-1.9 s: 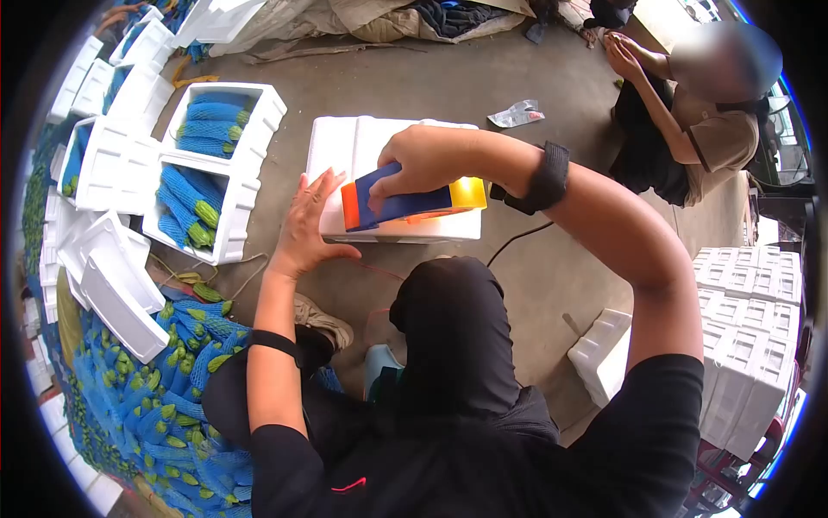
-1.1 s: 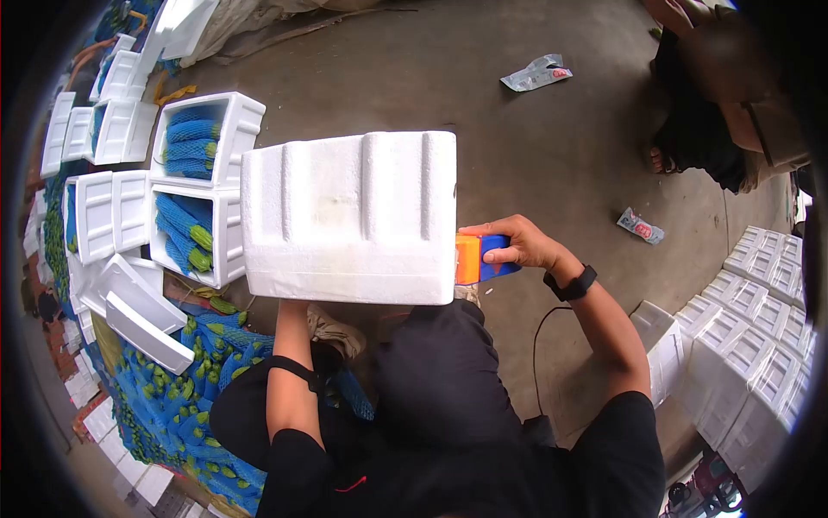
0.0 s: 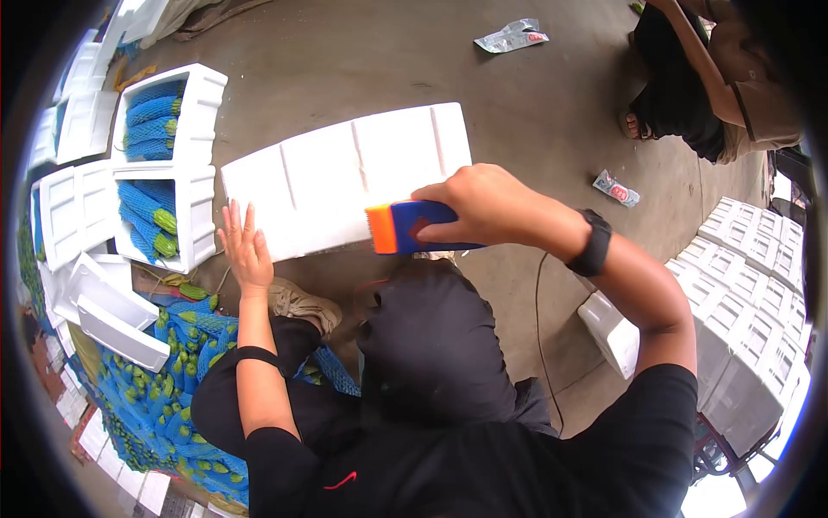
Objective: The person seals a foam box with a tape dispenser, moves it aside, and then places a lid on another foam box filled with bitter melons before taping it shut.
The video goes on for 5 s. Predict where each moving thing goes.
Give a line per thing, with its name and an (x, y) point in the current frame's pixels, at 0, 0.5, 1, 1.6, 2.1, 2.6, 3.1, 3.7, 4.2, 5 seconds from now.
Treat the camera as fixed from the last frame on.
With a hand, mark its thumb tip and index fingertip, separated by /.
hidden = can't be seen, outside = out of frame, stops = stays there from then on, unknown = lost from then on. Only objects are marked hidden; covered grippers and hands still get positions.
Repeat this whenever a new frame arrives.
blue and orange tape dispenser: (417, 227) (528, 195) (584, 197) (491, 192) (479, 197) (521, 203) (334, 186) (356, 135) (548, 140) (541, 138)
closed white foam box: (347, 181) (357, 180) (357, 178) (358, 176) (366, 202) (350, 188) (350, 188) (351, 193) (358, 198) (374, 190)
left hand: (259, 231)/(250, 203) (437, 182)/(424, 135) unknown
right hand: (427, 234)/(428, 204) (539, 203)/(529, 176) (586, 201)/(582, 182) (473, 187)/(477, 187) (474, 192)/(481, 191) (529, 214)/(533, 179) (338, 196)/(348, 156) (352, 134)/(365, 118) (558, 146)/(548, 121) (520, 151)/(493, 114)

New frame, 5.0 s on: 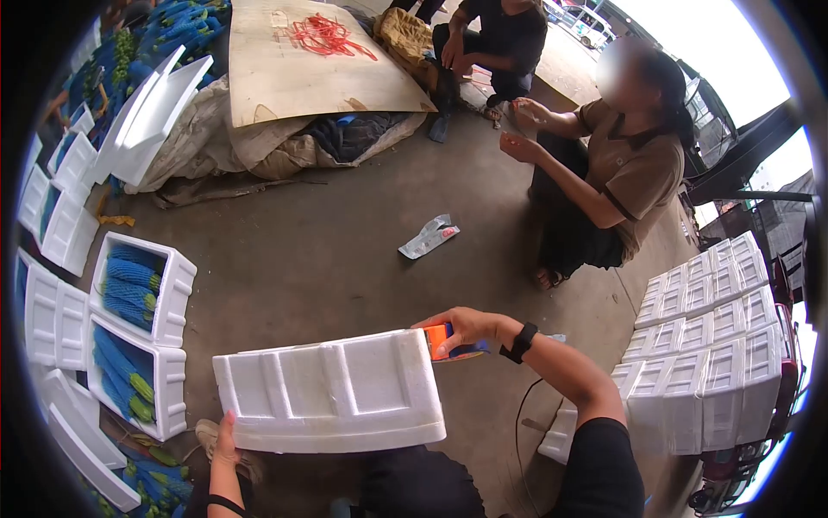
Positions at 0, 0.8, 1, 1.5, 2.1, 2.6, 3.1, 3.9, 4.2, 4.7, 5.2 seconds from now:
blue and orange tape dispenser: (453, 342) (245, 369) (306, 341) (365, 325) (299, 361) (218, 354) (391, 318) (391, 333) (392, 337) (399, 365) (456, 384)
closed white foam box: (331, 392) (275, 399) (269, 397) (267, 407) (322, 395) (269, 388) (288, 377) (313, 359) (290, 362) (281, 376) (323, 354)
left hand: (228, 411)/(245, 408) (239, 416)/(179, 340) (238, 418)/(188, 340) (173, 426)/(192, 402) (251, 436)/(261, 415) (182, 368)/(178, 337) (223, 355)/(201, 331) (383, 340)/(375, 312) (381, 333)/(371, 314) (156, 415)/(160, 401) (177, 372)/(193, 350)
right hand: (437, 359)/(416, 330) (211, 377)/(234, 347) (282, 355)/(296, 321) (370, 329)/(349, 308) (263, 370)/(282, 347) (193, 365)/(216, 341) (389, 320)/(387, 303) (390, 335)/(399, 331) (361, 339)/(363, 340) (383, 371)/(390, 350) (418, 375)/(422, 378)

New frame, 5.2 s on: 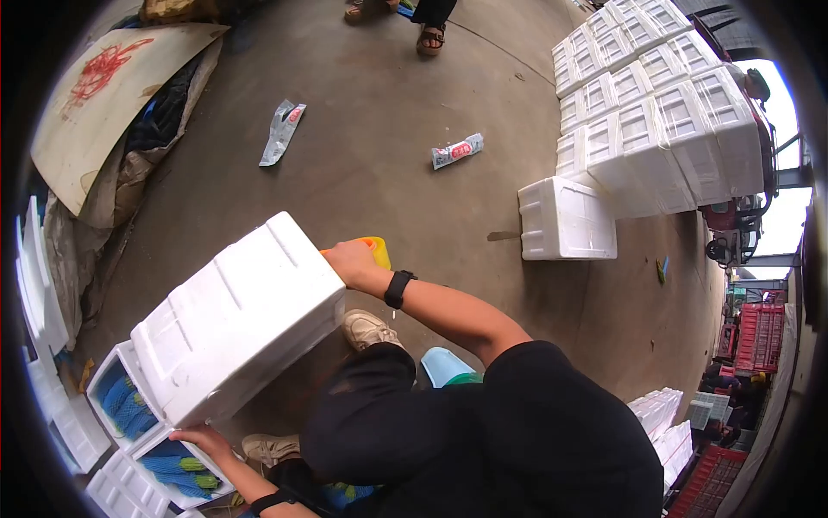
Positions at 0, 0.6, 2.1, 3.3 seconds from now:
blue and orange tape dispenser: (370, 254) (627, 262) (446, 299) (325, 339)
closed white foam box: (237, 320) (502, 220) (577, 194) (577, 194)
left hand: (169, 438)/(171, 407) (584, 178)/(548, 169) (212, 439)/(210, 445) (226, 493)/(223, 490)
right hand: (326, 271)/(335, 270) (618, 235)/(617, 230) (446, 291)/(442, 269) (313, 342)/(306, 319)

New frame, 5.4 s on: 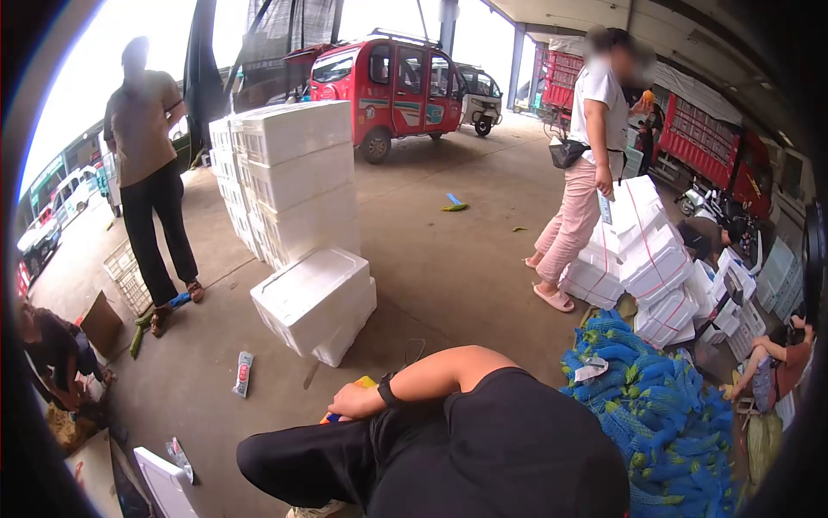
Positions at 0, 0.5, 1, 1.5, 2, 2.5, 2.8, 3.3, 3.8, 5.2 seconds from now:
blue and orange tape dispenser: hidden hidden (366, 388) (367, 388) (350, 398) (316, 443) (296, 470) (234, 505) outside outside
white foam lid: hidden hidden (244, 423) (242, 433) (225, 458) outside outside outside outside outside

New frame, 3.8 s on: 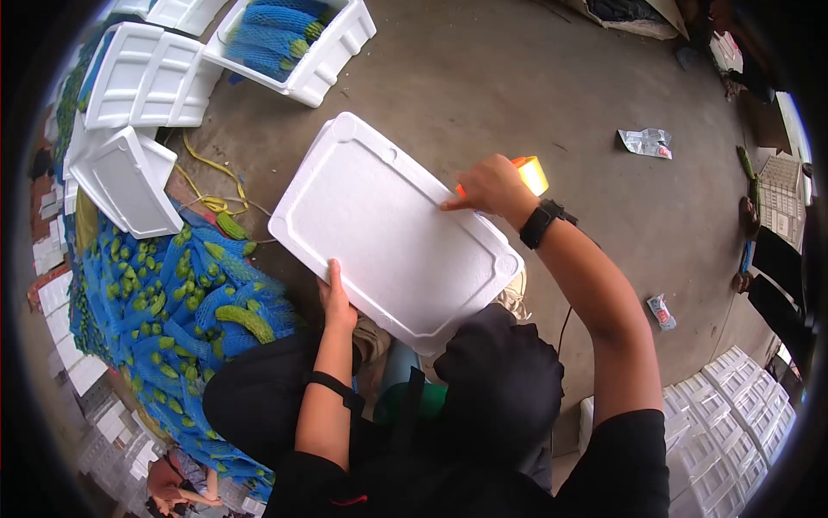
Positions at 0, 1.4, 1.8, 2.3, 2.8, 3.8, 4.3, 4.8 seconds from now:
blue and orange tape dispenser: (507, 179) (526, 252) (531, 256) (529, 257) (529, 254) (355, 500) (323, 455) (329, 448)
white foam lid: (395, 233) (394, 216) stops
left hand: (332, 259)/(327, 259) (345, 200)/(311, 184) (400, 147)/(376, 106) (403, 147)/(380, 103) (404, 147)/(379, 90) (250, 465)/(272, 462) (238, 420)/(259, 430) (241, 354)/(253, 350)
right hand: (444, 212)/(479, 195) (454, 247)/(487, 244) (454, 245)/(488, 240) (452, 248)/(487, 242) (452, 248)/(488, 242) outside/(394, 497) (308, 474)/(346, 446) (343, 485)/(393, 429)

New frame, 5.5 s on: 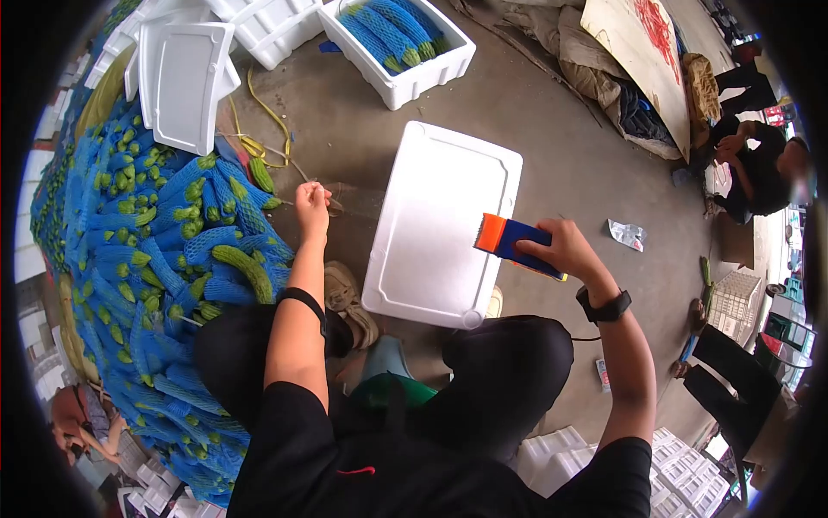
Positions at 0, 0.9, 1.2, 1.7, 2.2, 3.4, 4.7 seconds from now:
blue and orange tape dispenser: (515, 243) (495, 225) (533, 239) (482, 228) (457, 212) (417, 183) (590, 281)
white foam box of bitter melons: (440, 231) (440, 231) (440, 231) (412, 227) (360, 202) (416, 193) (419, 187)
white foam lid: (441, 224) (441, 224) (441, 224) (357, 196) (308, 194) hidden hidden
left hand: (321, 186)/(320, 184) (393, 198)/(374, 179) (441, 238)/(442, 204) (365, 211)/(363, 187) (333, 213)/(316, 178) (366, 211)/(344, 183) (515, 228)/(540, 248)
right hand: (521, 248)/(537, 243) (495, 227)/(516, 228) (540, 244)/(550, 239) (488, 231)/(499, 227) (443, 212)/(458, 201) (408, 178)/(414, 175) (632, 298)/(610, 255)

